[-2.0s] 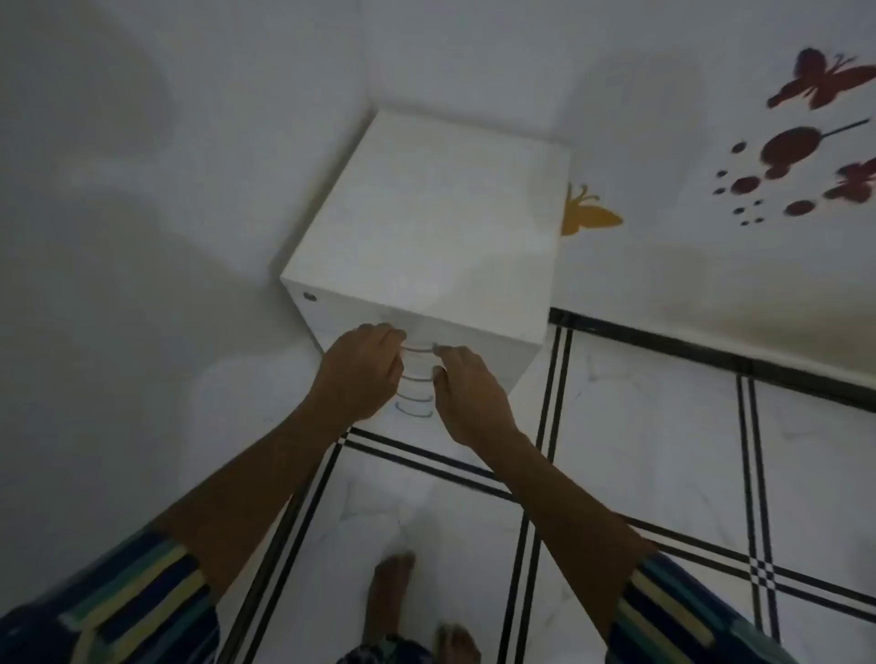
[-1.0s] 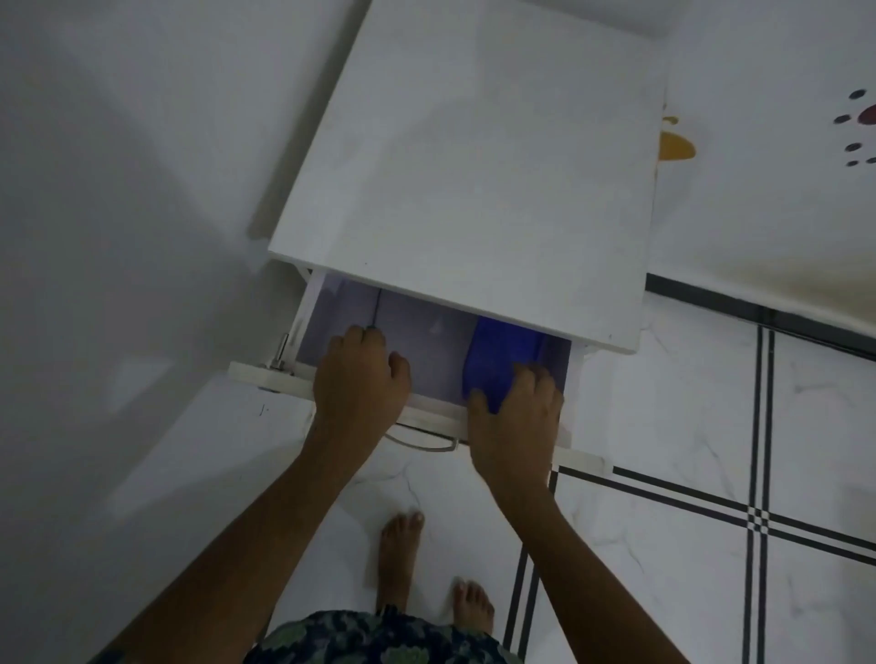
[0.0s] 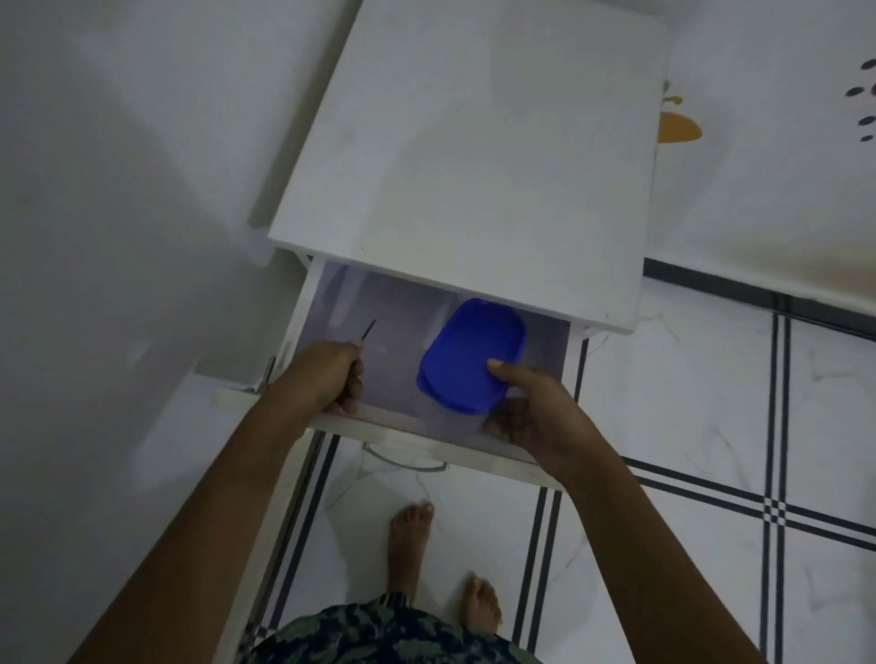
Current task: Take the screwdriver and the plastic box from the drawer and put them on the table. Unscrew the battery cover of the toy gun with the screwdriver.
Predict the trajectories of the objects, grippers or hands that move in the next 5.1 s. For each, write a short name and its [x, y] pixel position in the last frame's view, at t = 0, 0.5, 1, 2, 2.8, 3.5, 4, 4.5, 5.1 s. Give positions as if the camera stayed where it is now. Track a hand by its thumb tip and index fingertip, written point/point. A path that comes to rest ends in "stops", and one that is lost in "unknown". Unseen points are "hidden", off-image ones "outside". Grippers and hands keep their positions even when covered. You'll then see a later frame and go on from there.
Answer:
white drawer with metal handle: [418, 404] [413, 419] [417, 356] [444, 305] [444, 305] hidden hidden hidden hidden
green-handled screwdriver: [357, 349] [348, 383] [346, 349] [484, 251] outside outside outside outside outside
oval plastic box with blue lid: [472, 356] [473, 375] [497, 324] [629, 321] hidden hidden outside outside outside
left hand: [362, 340]/[366, 370] [361, 387]/[364, 413] [350, 361]/[381, 366] [487, 273]/[525, 298] unknown
right hand: [486, 367]/[485, 371] [499, 392]/[493, 359] [527, 341]/[532, 298] [686, 344]/[679, 306] unknown

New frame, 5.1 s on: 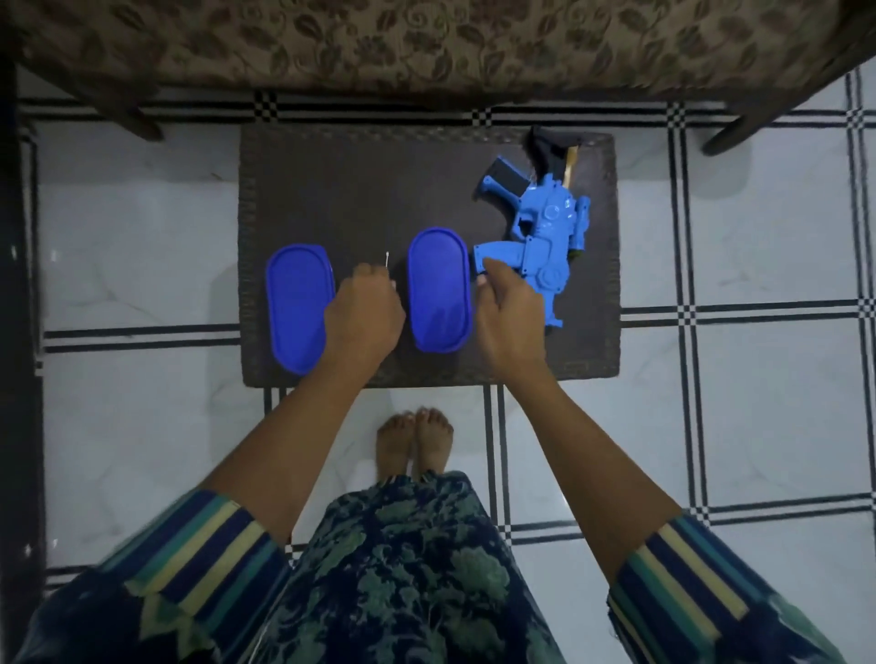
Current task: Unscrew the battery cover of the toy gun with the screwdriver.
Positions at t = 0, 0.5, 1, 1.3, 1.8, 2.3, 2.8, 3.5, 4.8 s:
green-handled screwdriver: [386, 274] [384, 286] [382, 298] stops
left hand: [387, 278]/[377, 280] [727, 251]/[668, 249] outside outside outside outside outside/[657, 24] [499, 177]/[501, 192] [471, 150]/[473, 167]
right hand: [486, 280]/[479, 283] outside/[846, 297] outside outside outside outside outside [446, 193]/[435, 226] [430, 145]/[428, 166]

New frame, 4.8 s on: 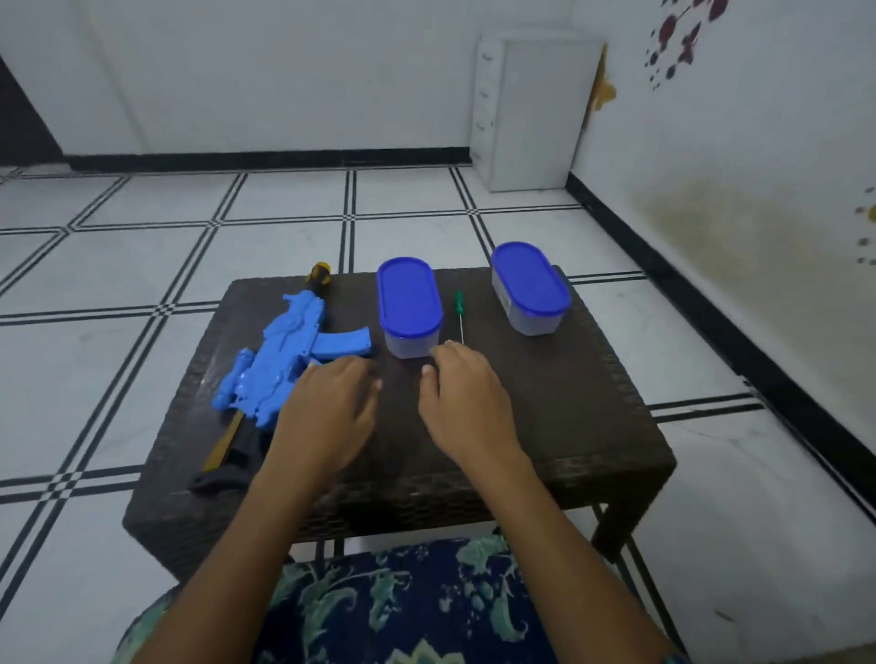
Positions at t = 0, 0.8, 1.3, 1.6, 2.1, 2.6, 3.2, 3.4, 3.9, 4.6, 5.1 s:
green-handled screwdriver: [460, 314] [439, 345] [421, 372] [359, 352] [348, 354] [350, 351] [341, 363] stops
left hand: [375, 383]/[372, 379] [368, 378]/[370, 379] [337, 415]/[340, 399] [313, 443]/[322, 386] [338, 428]/[337, 383] [337, 415]/[341, 380] stops
right hand: [430, 362]/[430, 358] [460, 311]/[458, 314] [419, 358]/[425, 353] [358, 348]/[368, 324] [344, 352]/[342, 326] [348, 352]/[331, 295] [323, 337]/[323, 305] [333, 334]/[324, 311] [338, 323]/[329, 309] [315, 337]/[319, 315] [317, 341]/[324, 310]

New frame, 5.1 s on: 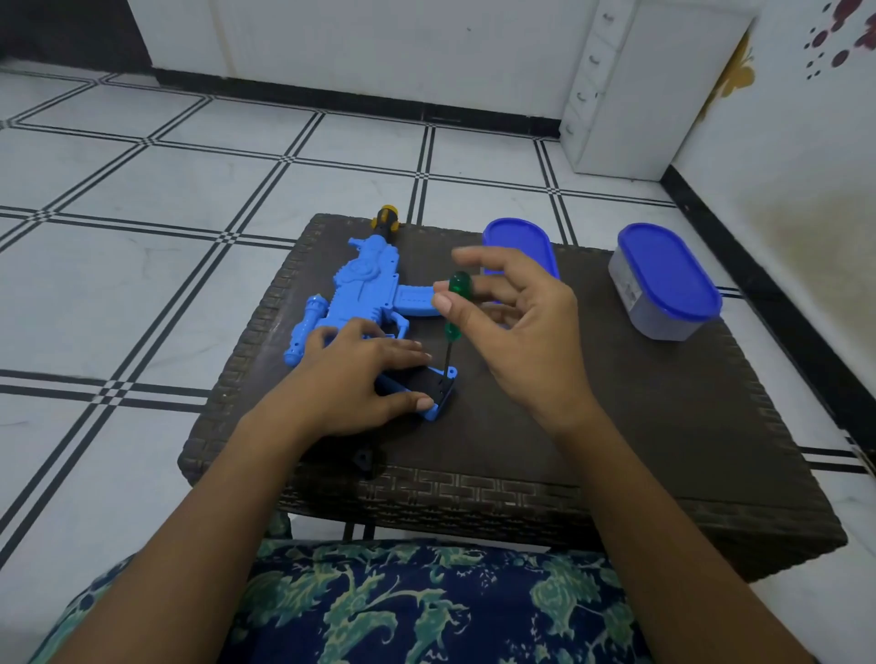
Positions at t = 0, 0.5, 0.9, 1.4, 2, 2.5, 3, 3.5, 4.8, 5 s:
green-handled screwdriver: [453, 327] [455, 323] [467, 319] [460, 323] [458, 323] [454, 327] [453, 329] [457, 327] [517, 364] [533, 373]
blue toy gun: [363, 294] [363, 294] [362, 293] [362, 294] [363, 294] [362, 294] [362, 294] [362, 294] [356, 302] [355, 314]
left hand: [433, 396]/[436, 347] [433, 396]/[436, 347] [434, 397]/[436, 346] [435, 400]/[437, 350] [435, 400]/[437, 349] [435, 401]/[437, 349] [436, 400]/[438, 348] [435, 400]/[437, 349] [388, 360]/[354, 313] [378, 361]/[303, 321]
right hand: [440, 296]/[456, 259] [447, 293]/[454, 257] [460, 286]/[472, 248] [458, 285]/[469, 247] [453, 291]/[464, 249] [450, 292]/[451, 266] [453, 286]/[457, 263] [474, 289]/[462, 257] [471, 360]/[455, 349] [395, 319]/[398, 289]

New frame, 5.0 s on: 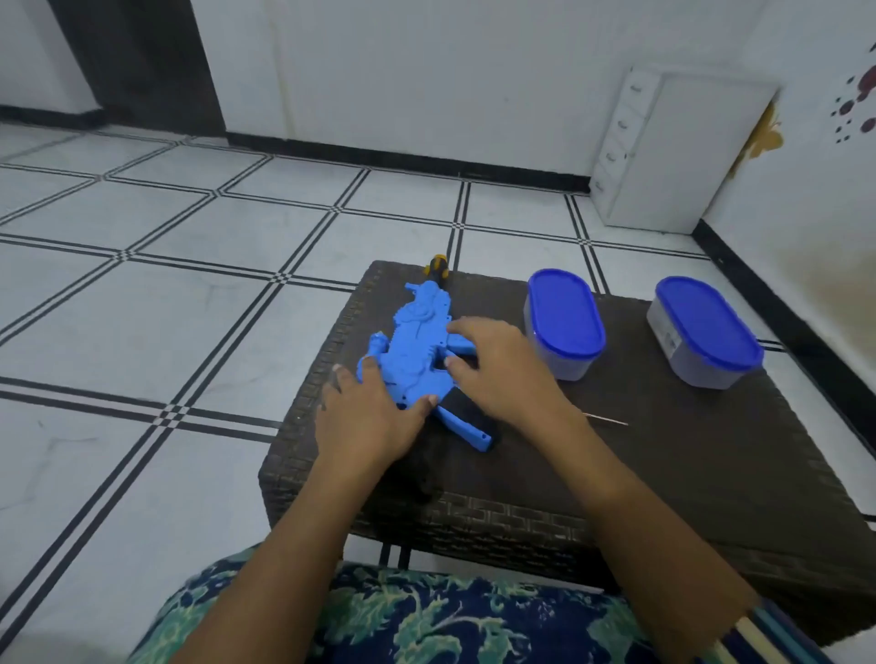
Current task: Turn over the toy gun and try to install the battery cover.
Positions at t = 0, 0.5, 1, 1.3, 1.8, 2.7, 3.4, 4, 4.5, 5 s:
blue toy gun: [415, 349] [411, 355] [437, 308] [497, 286] [547, 320] [559, 326] [550, 320] [548, 316] [535, 324] [537, 326]
left hand: [434, 392]/[366, 354] [438, 386]/[366, 371] [444, 330]/[429, 293] [529, 363]/[501, 286] [554, 451]/[563, 349] [452, 405]/[457, 343] [462, 391]/[473, 333] [470, 392]/[472, 335] [442, 362]/[440, 302] [439, 362]/[438, 310]
right hand: [452, 355]/[453, 328] [358, 334]/[429, 313] [399, 246]/[427, 259] [484, 241]/[493, 259] [543, 319]/[539, 309] [569, 308]/[554, 305] [562, 304]/[546, 300] [560, 303]/[547, 294] [542, 314]/[535, 305] [544, 313]/[536, 306]

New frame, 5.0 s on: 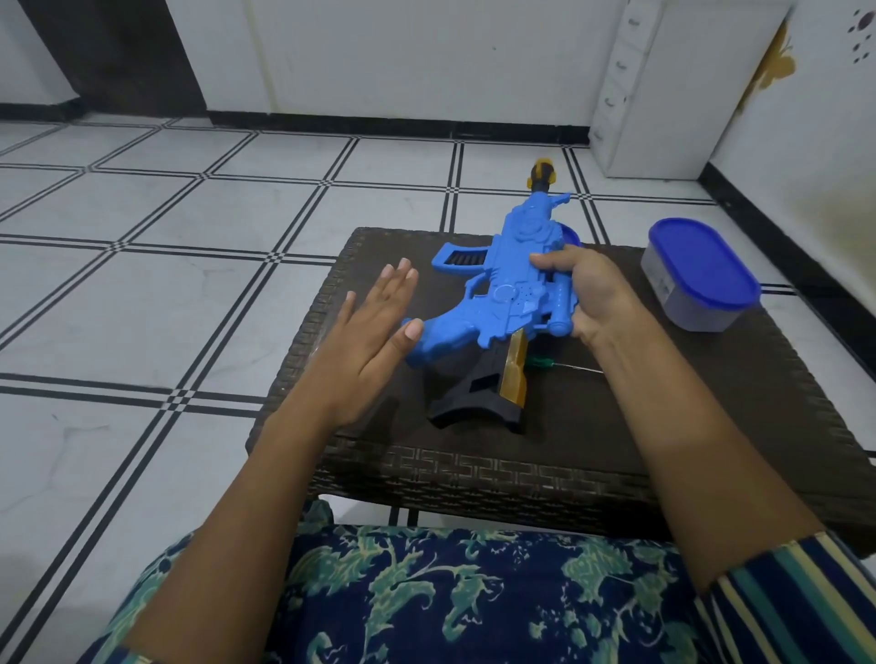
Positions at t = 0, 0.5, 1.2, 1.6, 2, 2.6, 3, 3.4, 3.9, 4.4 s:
blue toy gun: [521, 281] [515, 278] [514, 278] [515, 279] [521, 274] [510, 273] [484, 260] [429, 274] [410, 304] [408, 303]
left hand: [414, 322]/[412, 269] [410, 323]/[411, 272] [411, 326]/[414, 279] [415, 331]/[418, 284] [416, 333]/[419, 288] [521, 406]/[479, 295] [473, 369]/[465, 275] [399, 362]/[433, 310] [391, 379]/[387, 356] [408, 374]/[365, 375]
right hand: [527, 266]/[520, 259] [524, 264]/[517, 252] [522, 265]/[516, 252] [522, 267]/[517, 254] [527, 262]/[522, 248] [509, 255]/[512, 242] [508, 201]/[485, 219] [441, 310]/[451, 266] [444, 372]/[447, 330] [443, 372]/[444, 332]

